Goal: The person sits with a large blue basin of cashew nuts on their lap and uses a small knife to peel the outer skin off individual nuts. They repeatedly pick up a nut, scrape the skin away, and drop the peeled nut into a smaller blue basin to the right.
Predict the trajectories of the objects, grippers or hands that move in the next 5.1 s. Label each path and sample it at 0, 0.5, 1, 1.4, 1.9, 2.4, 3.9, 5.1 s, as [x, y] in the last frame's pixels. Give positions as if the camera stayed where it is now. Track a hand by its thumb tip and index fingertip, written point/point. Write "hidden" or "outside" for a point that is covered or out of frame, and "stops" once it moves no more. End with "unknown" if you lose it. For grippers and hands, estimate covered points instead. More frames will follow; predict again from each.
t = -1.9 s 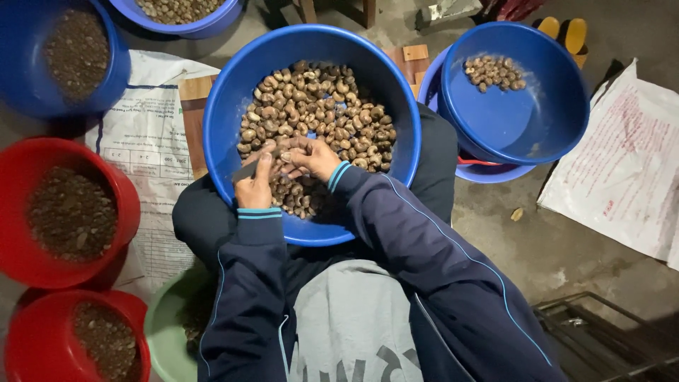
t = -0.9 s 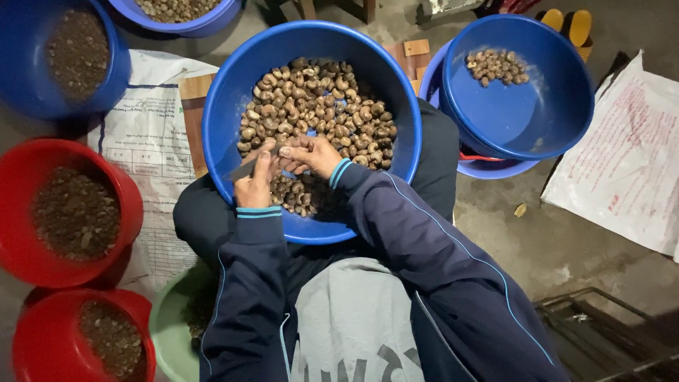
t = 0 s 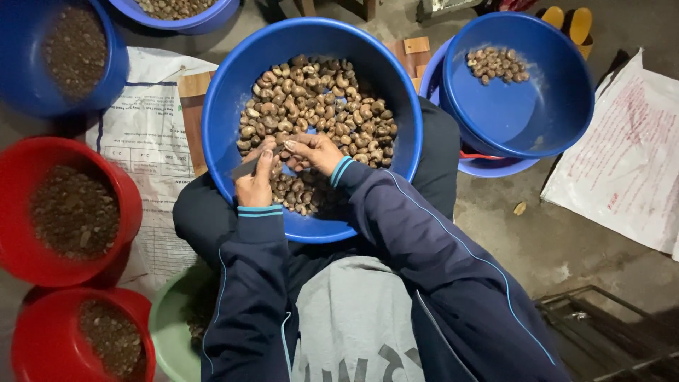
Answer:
right hand: [288, 143]/[283, 141] [288, 146]/[284, 143] [288, 146]/[285, 139] [286, 149]/[282, 138] [285, 147]/[285, 138] [285, 150]/[286, 137] [450, 79]/[450, 69] [302, 178]/[306, 167]

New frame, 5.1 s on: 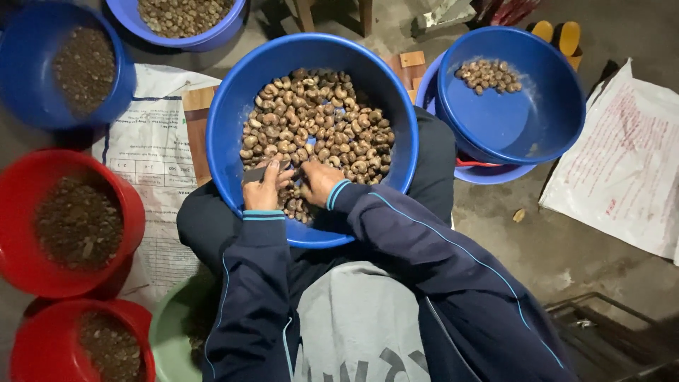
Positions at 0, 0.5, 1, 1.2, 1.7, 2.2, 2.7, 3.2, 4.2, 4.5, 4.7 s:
small knife: [256, 174] [261, 175] [260, 176] [259, 176] [256, 174] [257, 175] [258, 176] [257, 176] [251, 174] [252, 171] [238, 172]
left hand: [275, 163]/[279, 157] [284, 159]/[286, 155] [280, 161]/[285, 155] [281, 160]/[285, 155] [277, 160]/[279, 153] [281, 158]/[279, 153] [277, 161]/[283, 153] [277, 163]/[282, 154] [268, 163]/[272, 157] [267, 161]/[272, 153] [251, 156]/[260, 149]
right hand: [304, 185]/[307, 175] [296, 164]/[294, 155] [298, 163]/[298, 147] [298, 163]/[300, 148] [291, 168]/[298, 152] [288, 171]/[297, 153] [296, 164]/[301, 156] [296, 159]/[296, 161] [478, 140]/[486, 145] [431, 89]/[431, 79] [328, 118]/[321, 107]

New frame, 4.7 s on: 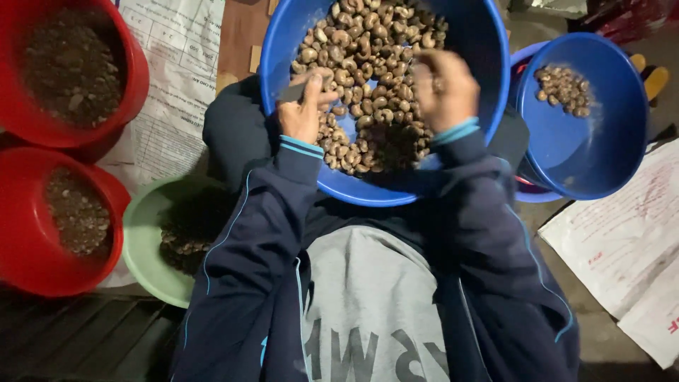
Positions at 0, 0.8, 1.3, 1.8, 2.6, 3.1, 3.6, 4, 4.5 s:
small knife: [294, 92] [296, 95] [313, 101] [301, 99] [304, 103] stops
left hand: [316, 79]/[326, 75] [320, 79]/[325, 76] [334, 89]/[341, 79] [325, 87]/[328, 81] [334, 93]/[337, 88] [339, 91]/[342, 82] [340, 96]/[343, 89] [336, 91]/[339, 85] [335, 93]/[338, 85]
right hand: [422, 69]/[422, 52] [356, 93]/[361, 87] [352, 95]/[348, 76] [341, 96]/[342, 81] [339, 105]/[349, 81] [346, 99]/[358, 80] stops

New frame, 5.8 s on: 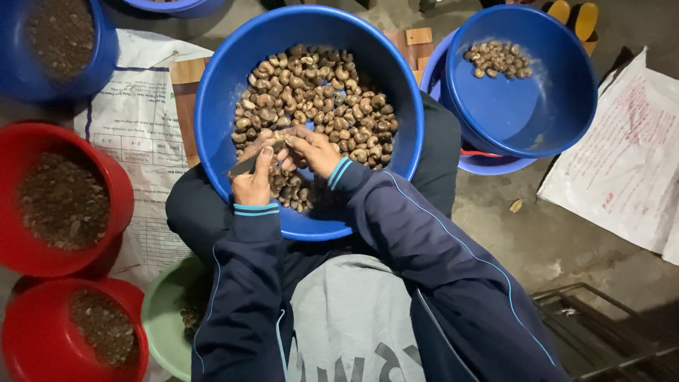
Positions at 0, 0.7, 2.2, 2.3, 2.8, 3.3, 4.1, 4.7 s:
right hand: [290, 137]/[280, 133] [289, 135]/[278, 129] [283, 147]/[279, 133] stops

